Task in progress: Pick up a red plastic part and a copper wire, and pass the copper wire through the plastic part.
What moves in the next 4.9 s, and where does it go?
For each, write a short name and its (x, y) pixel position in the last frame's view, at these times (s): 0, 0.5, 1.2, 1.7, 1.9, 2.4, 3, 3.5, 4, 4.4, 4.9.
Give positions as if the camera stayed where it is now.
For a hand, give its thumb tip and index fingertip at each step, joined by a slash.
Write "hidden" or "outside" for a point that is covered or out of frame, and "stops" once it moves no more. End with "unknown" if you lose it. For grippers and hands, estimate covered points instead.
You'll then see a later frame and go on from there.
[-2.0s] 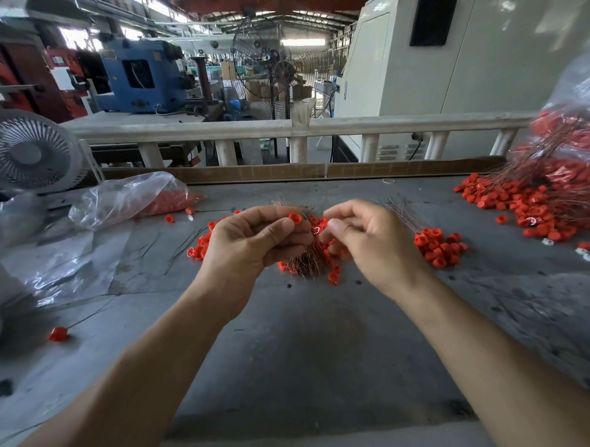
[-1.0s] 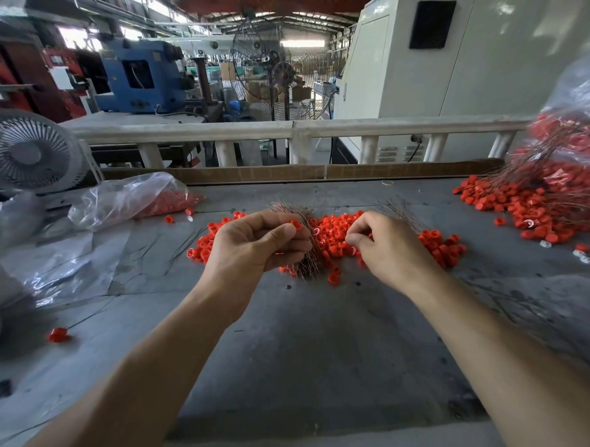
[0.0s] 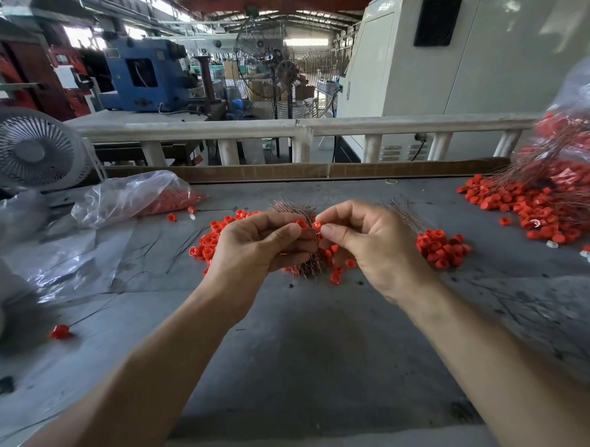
red plastic cup-shaped part: (301, 224) (300, 225) (306, 227) (304, 225) (309, 227) (309, 231) (311, 233) (310, 228) (297, 233) (302, 232) (304, 239)
small red plastic insert: (317, 225) (316, 223) (309, 226) (305, 223) (310, 226) (310, 230) (312, 232) (311, 227) (297, 232) (302, 232) (304, 238)
left hand: (295, 229)/(301, 223) (295, 229)/(301, 221) (303, 235)/(307, 222) (299, 232)/(305, 226) (301, 234)/(311, 231) (299, 231)/(308, 234) (300, 232)/(310, 235) (299, 226)/(315, 244) (289, 221)/(313, 231) (291, 225)/(309, 231) (293, 237)/(293, 233)
right hand: (322, 229)/(318, 223) (318, 228)/(317, 224) (314, 231)/(312, 225) (306, 236)/(306, 224) (310, 233)/(312, 226) (312, 233)/(313, 229) (314, 234)/(314, 231) (317, 224)/(321, 230) (301, 236)/(297, 223) (300, 239)/(298, 227) (304, 242)/(298, 233)

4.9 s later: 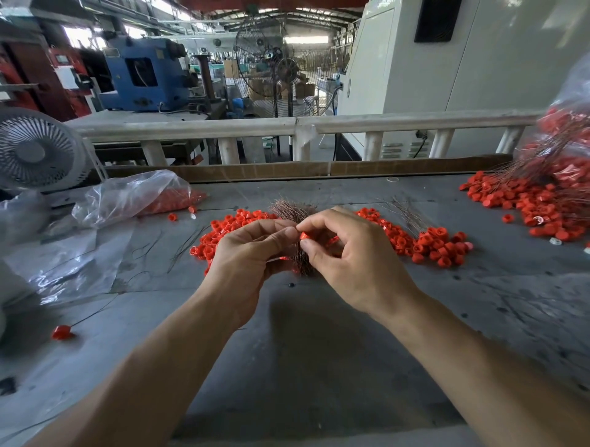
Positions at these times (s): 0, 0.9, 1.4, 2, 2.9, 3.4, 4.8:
red plastic cup-shaped part: (305, 237) (326, 234) hidden hidden hidden hidden hidden
thin copper wire: (297, 234) (296, 227) (414, 214) hidden hidden hidden hidden
small red plastic insert: (305, 236) (326, 234) hidden hidden hidden hidden hidden
left hand: (294, 235)/(294, 231) (269, 223)/(274, 220) (268, 238)/(279, 235) (291, 252)/(287, 253) (278, 249)/(273, 258) (276, 248)/(270, 265) (248, 260)/(246, 222)
right hand: (305, 240)/(299, 231) (324, 237)/(317, 229) (445, 235)/(431, 231) (356, 233)/(354, 232) (305, 257)/(316, 251) (306, 258)/(316, 253) (374, 190)/(366, 192)

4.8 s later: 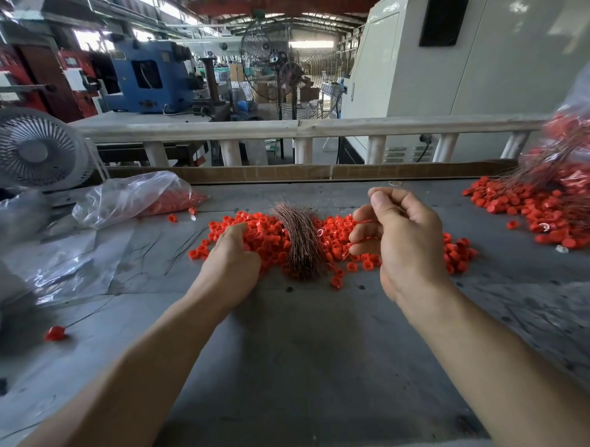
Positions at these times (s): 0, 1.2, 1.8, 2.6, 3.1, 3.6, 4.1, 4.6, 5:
thin copper wire: (367, 203) (315, 226) (309, 227) (305, 234) (311, 235) stops
left hand: (247, 263)/(246, 224) (287, 247)/(288, 231) (296, 242)/(296, 210) (304, 248)/(299, 212) (301, 247)/(306, 215) (301, 242)/(307, 222) (296, 234)/(304, 222) (295, 240)/(307, 222) (294, 229)/(304, 221)
right hand: (375, 193)/(367, 196) (331, 224)/(321, 225) (316, 232)/(313, 235) (310, 236)/(307, 240) (314, 232)/(314, 241) (313, 234)/(312, 242) (315, 232)/(314, 240) (318, 234)/(313, 240) (323, 232)/(311, 227)

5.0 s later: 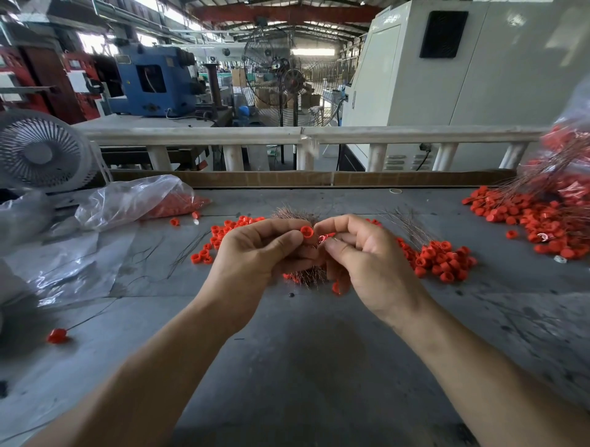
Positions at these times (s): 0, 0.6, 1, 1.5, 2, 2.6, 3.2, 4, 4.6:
red plastic cup-shaped part: (306, 231) (296, 231) (293, 230) (298, 233) (306, 234) (312, 235) (312, 233) (311, 236) (316, 236)
small red plastic insert: hidden hidden hidden (339, 233) (319, 230) (314, 233) (312, 231) (312, 235) (317, 235)
left hand: (298, 235)/(308, 228) (293, 233)/(297, 230) (290, 233)/(292, 231) (296, 233)/(297, 231) (300, 238)/(303, 234) (310, 239)/(312, 233) (306, 239)/(312, 234) (300, 236)/(310, 242) (302, 240)/(316, 245)
right hand: (326, 239)/(315, 233) (357, 234)/(352, 234) (346, 269)/(350, 269) (338, 238)/(338, 238) (321, 238)/(320, 240) (320, 239)/(317, 234) (315, 242)/(314, 233) (313, 240)/(315, 233) (317, 235)/(323, 236)

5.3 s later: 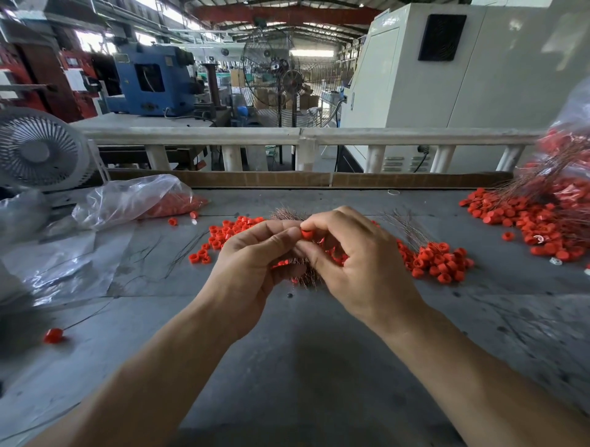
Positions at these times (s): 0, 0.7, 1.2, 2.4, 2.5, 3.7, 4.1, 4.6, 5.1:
red plastic cup-shaped part: (307, 234) (311, 246) (329, 259) hidden hidden hidden hidden hidden hidden
thin copper wire: hidden (259, 204) (287, 240) (408, 225) (412, 230) hidden hidden hidden hidden
small red plastic insert: (307, 233) (311, 245) (329, 258) hidden hidden hidden hidden hidden hidden
thin copper wire: hidden hidden hidden hidden hidden hidden hidden (308, 252) (346, 214)
left hand: (295, 235)/(304, 233) (290, 229)/(291, 235) (252, 222)/(254, 221) (246, 234)/(255, 227) (252, 239)/(261, 233) (264, 265)/(260, 263) (267, 268)/(254, 264) (260, 265)/(254, 268) (289, 251)/(284, 238)
right hand: (301, 240)/(308, 228) (310, 251)/(303, 243) (330, 263)/(323, 260) (423, 234)/(419, 229) (432, 245)/(423, 242) (338, 261)/(336, 259) (307, 272)/(319, 261) (314, 256)/(321, 259) (362, 206)/(362, 210)

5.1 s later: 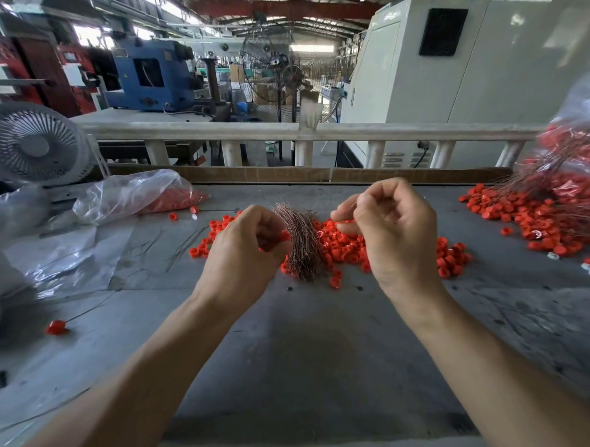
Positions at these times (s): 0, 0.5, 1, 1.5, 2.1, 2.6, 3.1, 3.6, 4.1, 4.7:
red plastic cup-shaped part: (284, 235) (303, 235) (299, 228) (299, 228) (303, 229) (308, 228) (305, 226) (303, 223) (304, 221) (298, 220)
thin copper wire: (345, 206) (373, 197) (313, 226) (308, 232) (309, 234) (310, 234) (310, 234) (311, 232) (307, 238) (306, 234)
left hand: (288, 244)/(284, 231) (302, 247)/(313, 226) (303, 242)/(303, 221) (307, 240)/(304, 223) (307, 243)/(310, 222) (301, 233)/(309, 219) (292, 234)/(304, 218) (295, 231)/(305, 218) (297, 228)/(304, 220) (292, 224)/(297, 219)
right hand: (360, 199)/(361, 203) (385, 191)/(386, 196) (327, 229)/(320, 219) (313, 236)/(309, 235) (311, 237)/(311, 241) (313, 236)/(313, 240) (315, 232)/(313, 238) (317, 230)/(314, 235) (315, 237)/(305, 230) (359, 247)/(359, 251)

